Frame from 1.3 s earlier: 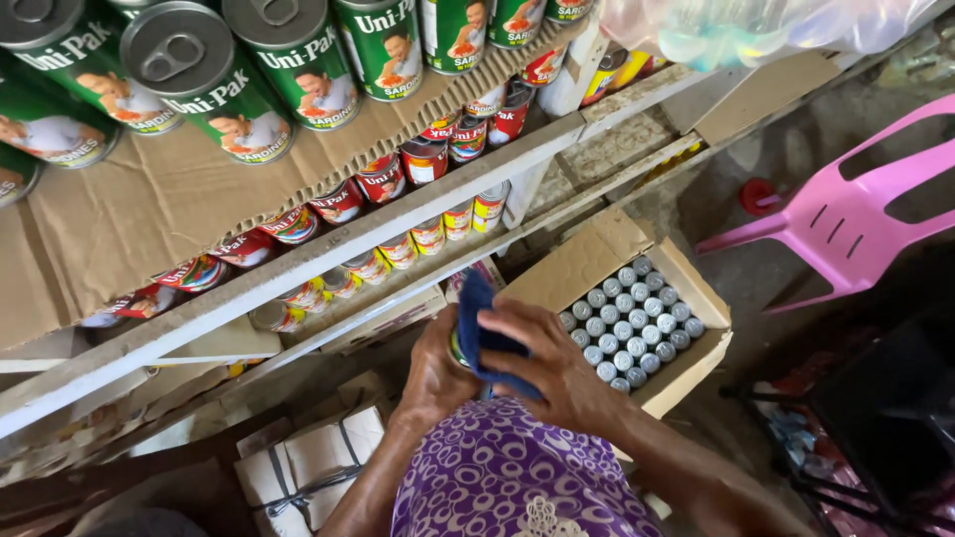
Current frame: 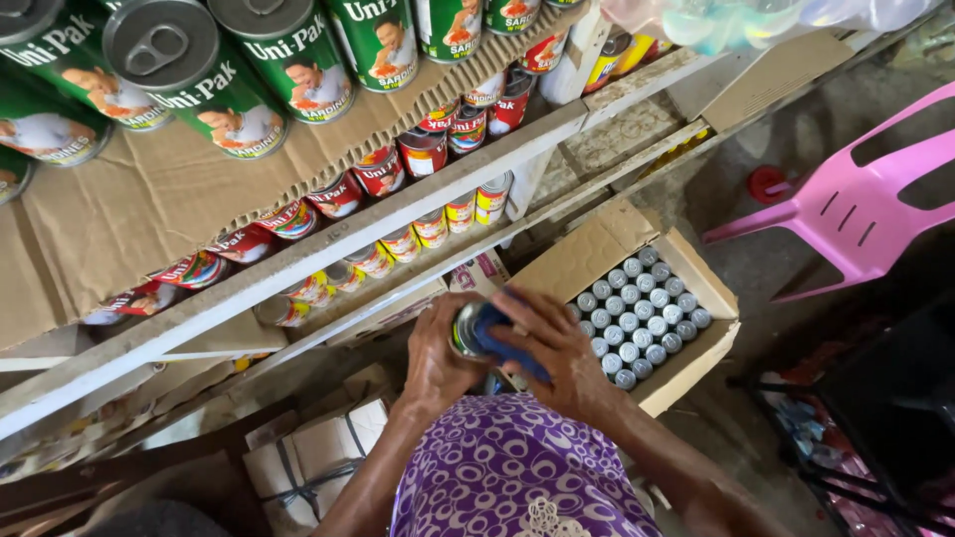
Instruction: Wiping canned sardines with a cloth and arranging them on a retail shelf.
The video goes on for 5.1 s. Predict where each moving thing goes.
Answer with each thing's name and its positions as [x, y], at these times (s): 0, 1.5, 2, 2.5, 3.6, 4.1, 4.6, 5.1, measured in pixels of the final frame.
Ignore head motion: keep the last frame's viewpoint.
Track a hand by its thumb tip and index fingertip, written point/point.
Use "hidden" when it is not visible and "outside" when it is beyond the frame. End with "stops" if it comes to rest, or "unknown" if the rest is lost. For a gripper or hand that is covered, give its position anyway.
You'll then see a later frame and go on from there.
blue cloth: [507, 343] [487, 300] [502, 303] [516, 318] [512, 323] [526, 326] [501, 313] [509, 324]
green Uni-Pak sardine can: [473, 331] [465, 311] [466, 302] [481, 310] [490, 313] [512, 346] [494, 345] [483, 328]
left hand: [499, 356]/[481, 307] [440, 303]/[483, 297] [444, 290]/[463, 273] [464, 292]/[481, 269] [491, 311]/[492, 286] [499, 345]/[507, 290] [533, 361]/[473, 307] [489, 329]/[476, 291]
right hand: [498, 366]/[487, 331] [476, 280]/[486, 285] [487, 311]/[483, 297] [488, 316]/[485, 341] [481, 320]/[481, 329] [508, 277]/[481, 290] [482, 362]/[509, 307] [471, 335]/[467, 328]

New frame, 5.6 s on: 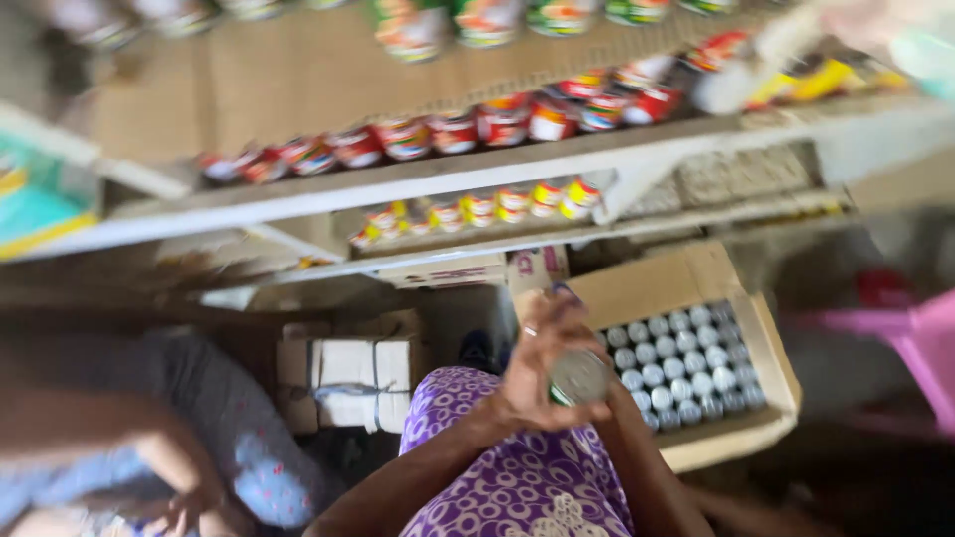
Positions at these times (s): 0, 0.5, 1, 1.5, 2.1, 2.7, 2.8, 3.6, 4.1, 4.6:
blue cloth: [563, 295] [536, 368] [549, 334] [535, 365] [542, 368] [553, 369] [570, 378] [581, 348] [605, 345] [597, 355]
green Uni-Pak sardine can: [576, 379] [479, 321] [495, 294] [494, 302] [513, 313] [503, 317] [509, 312] [552, 343] [595, 352] [608, 347]
left hand: [608, 420]/[605, 359] [437, 295]/[465, 296] [466, 254]/[511, 268] [456, 268]/[497, 277] [487, 280]/[523, 297] [472, 282]/[518, 296] [467, 277]/[516, 289] [553, 355]/[536, 314] [614, 362]/[614, 319] [613, 355]/[616, 311]
right hand: [513, 346]/[533, 312] [537, 329]/[536, 334] [517, 380]/[517, 331] [508, 396]/[510, 345] [520, 394]/[536, 344] [529, 386]/[544, 340] [569, 385]/[552, 348] [588, 364]/[577, 368] [605, 353]/[566, 367] [571, 370]/[563, 351]

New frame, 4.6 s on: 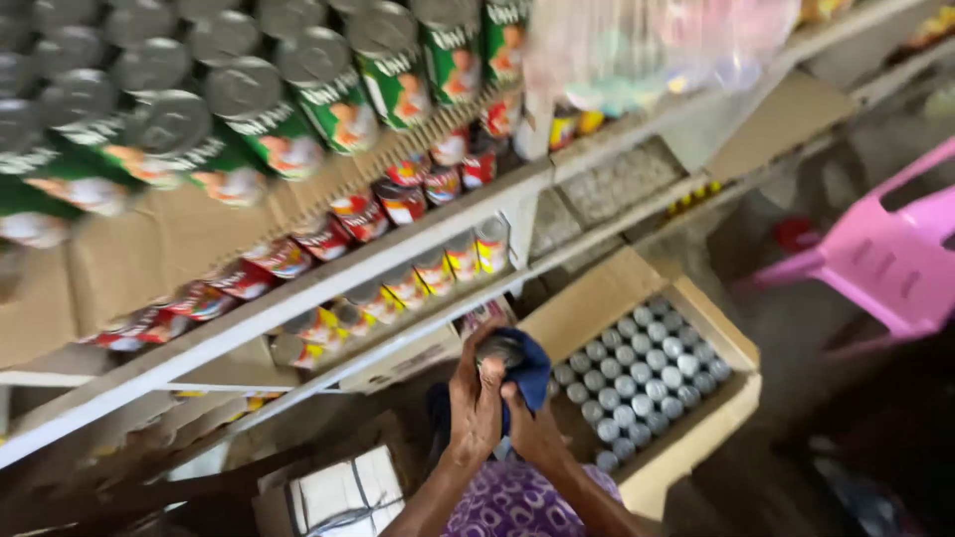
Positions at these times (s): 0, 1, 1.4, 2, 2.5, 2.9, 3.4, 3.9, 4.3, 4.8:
blue cloth: [528, 370] [522, 347] [538, 367] [536, 420] [508, 394] [503, 404] [513, 371] [486, 357] [519, 355] [514, 348]
green Uni-Pak sardine can: [498, 358] [505, 397] [497, 374] [504, 395] [479, 363] [472, 350] [465, 367] [475, 356] [482, 349] [486, 362]
left hand: [498, 363]/[499, 325] [544, 425]/[508, 330] [528, 412]/[485, 316] [529, 403]/[525, 353] [472, 361]/[461, 332] [439, 344]/[450, 330] [454, 350]/[471, 340] [450, 352]/[460, 344] [450, 343]/[472, 346] [438, 347]/[465, 331]
right hand: [509, 393]/[500, 380] [486, 419]/[514, 352] [535, 378]/[505, 353] [495, 341]/[471, 342] [527, 336]/[495, 345] [486, 314]/[465, 353] [468, 355]/[469, 338] [469, 373]/[497, 324] [520, 333]/[487, 348] [512, 309]/[467, 316]

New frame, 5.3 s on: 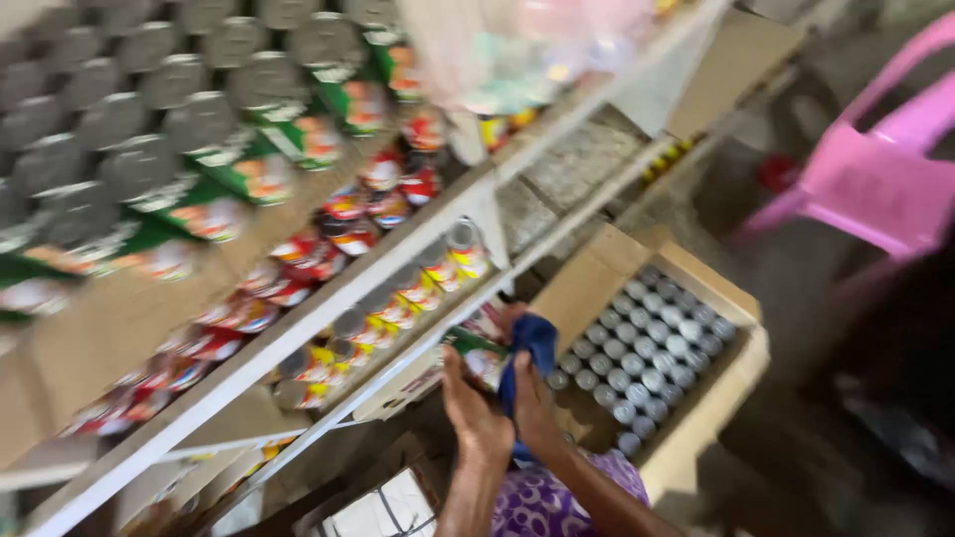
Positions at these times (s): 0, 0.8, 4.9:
blue cloth: [530, 358] [394, 430] [531, 401]
green Uni-Pak sardine can: [477, 359] [104, 377] hidden
left hand: [448, 353]/[471, 344] [142, 403]/[69, 372] unknown
right hand: [525, 362]/[506, 367] [330, 368]/[309, 355] [531, 401]/[515, 372]

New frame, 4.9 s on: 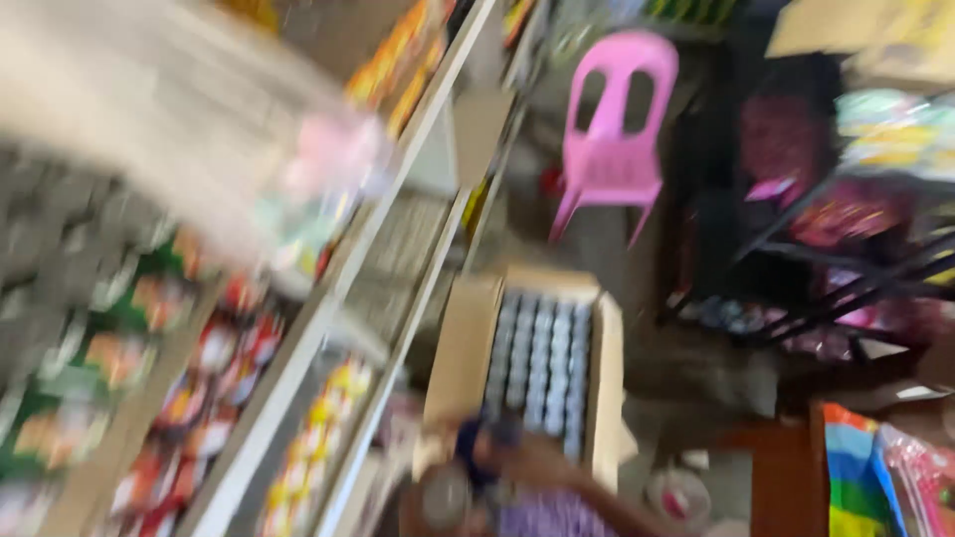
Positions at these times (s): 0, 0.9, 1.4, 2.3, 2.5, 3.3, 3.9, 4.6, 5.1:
blue cloth: [480, 445] [497, 447] [475, 476] [468, 461] [465, 480] [445, 476] [442, 471] [446, 503] [484, 424]
green Uni-Pak sardine can: hidden [438, 469] [446, 480] [431, 468] [426, 463] [424, 479] [420, 481] [420, 474] [409, 490]
right hand: [480, 445]/[454, 429] [486, 483]/[479, 430] [488, 484]/[470, 469] [491, 476]/[458, 460] [482, 498]/[452, 490] [451, 480]/[441, 472] [450, 470]/[441, 467] [449, 499]/[437, 500] [489, 431]/[484, 419]

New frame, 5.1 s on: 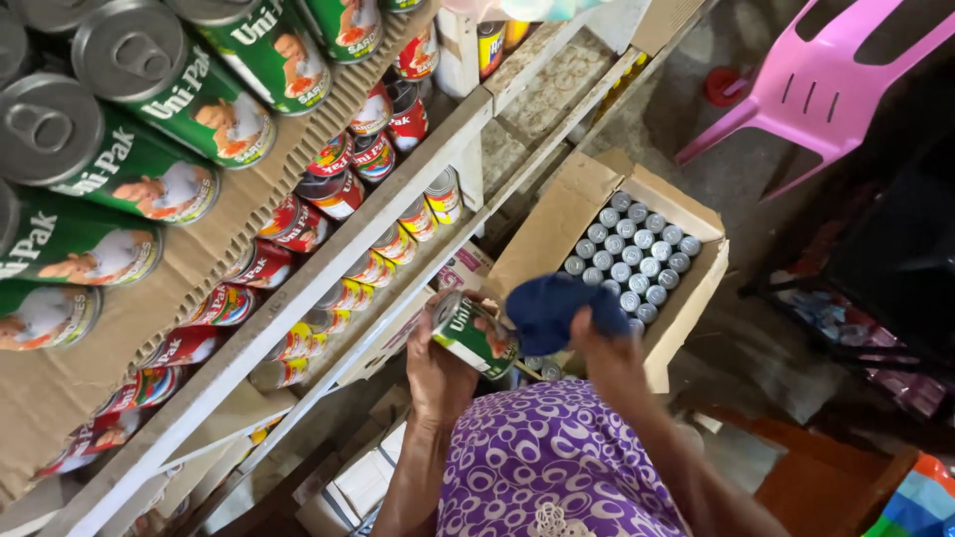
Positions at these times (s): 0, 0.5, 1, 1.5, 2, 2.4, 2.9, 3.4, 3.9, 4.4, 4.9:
blue cloth: [560, 310] [466, 322] [489, 318] [511, 322] [511, 309] [520, 324] [508, 292] [538, 313] [503, 325] [468, 316] [457, 320]
green Uni-Pak sardine can: [473, 333] [470, 324] [467, 316] [488, 320] [485, 333] [490, 341] [485, 353] [496, 318] [444, 326] [442, 308] [421, 310]
left hand: [415, 309]/[455, 291] [442, 315]/[479, 297] [451, 296]/[460, 287] [456, 294]/[476, 273] [478, 332]/[474, 303] [440, 310]/[469, 305] [535, 376]/[474, 286] [522, 330]/[482, 270] [388, 307]/[425, 276] [393, 295]/[437, 293] [365, 297]/[417, 288]
right hand: [564, 319]/[560, 306] [458, 346]/[440, 294] [473, 344]/[488, 306] [493, 297]/[493, 308] [515, 292]/[485, 314] [535, 337]/[508, 315] [483, 358]/[506, 309] [535, 317]/[514, 325] [491, 280]/[484, 289] [468, 328]/[459, 325] [468, 320]/[460, 316]

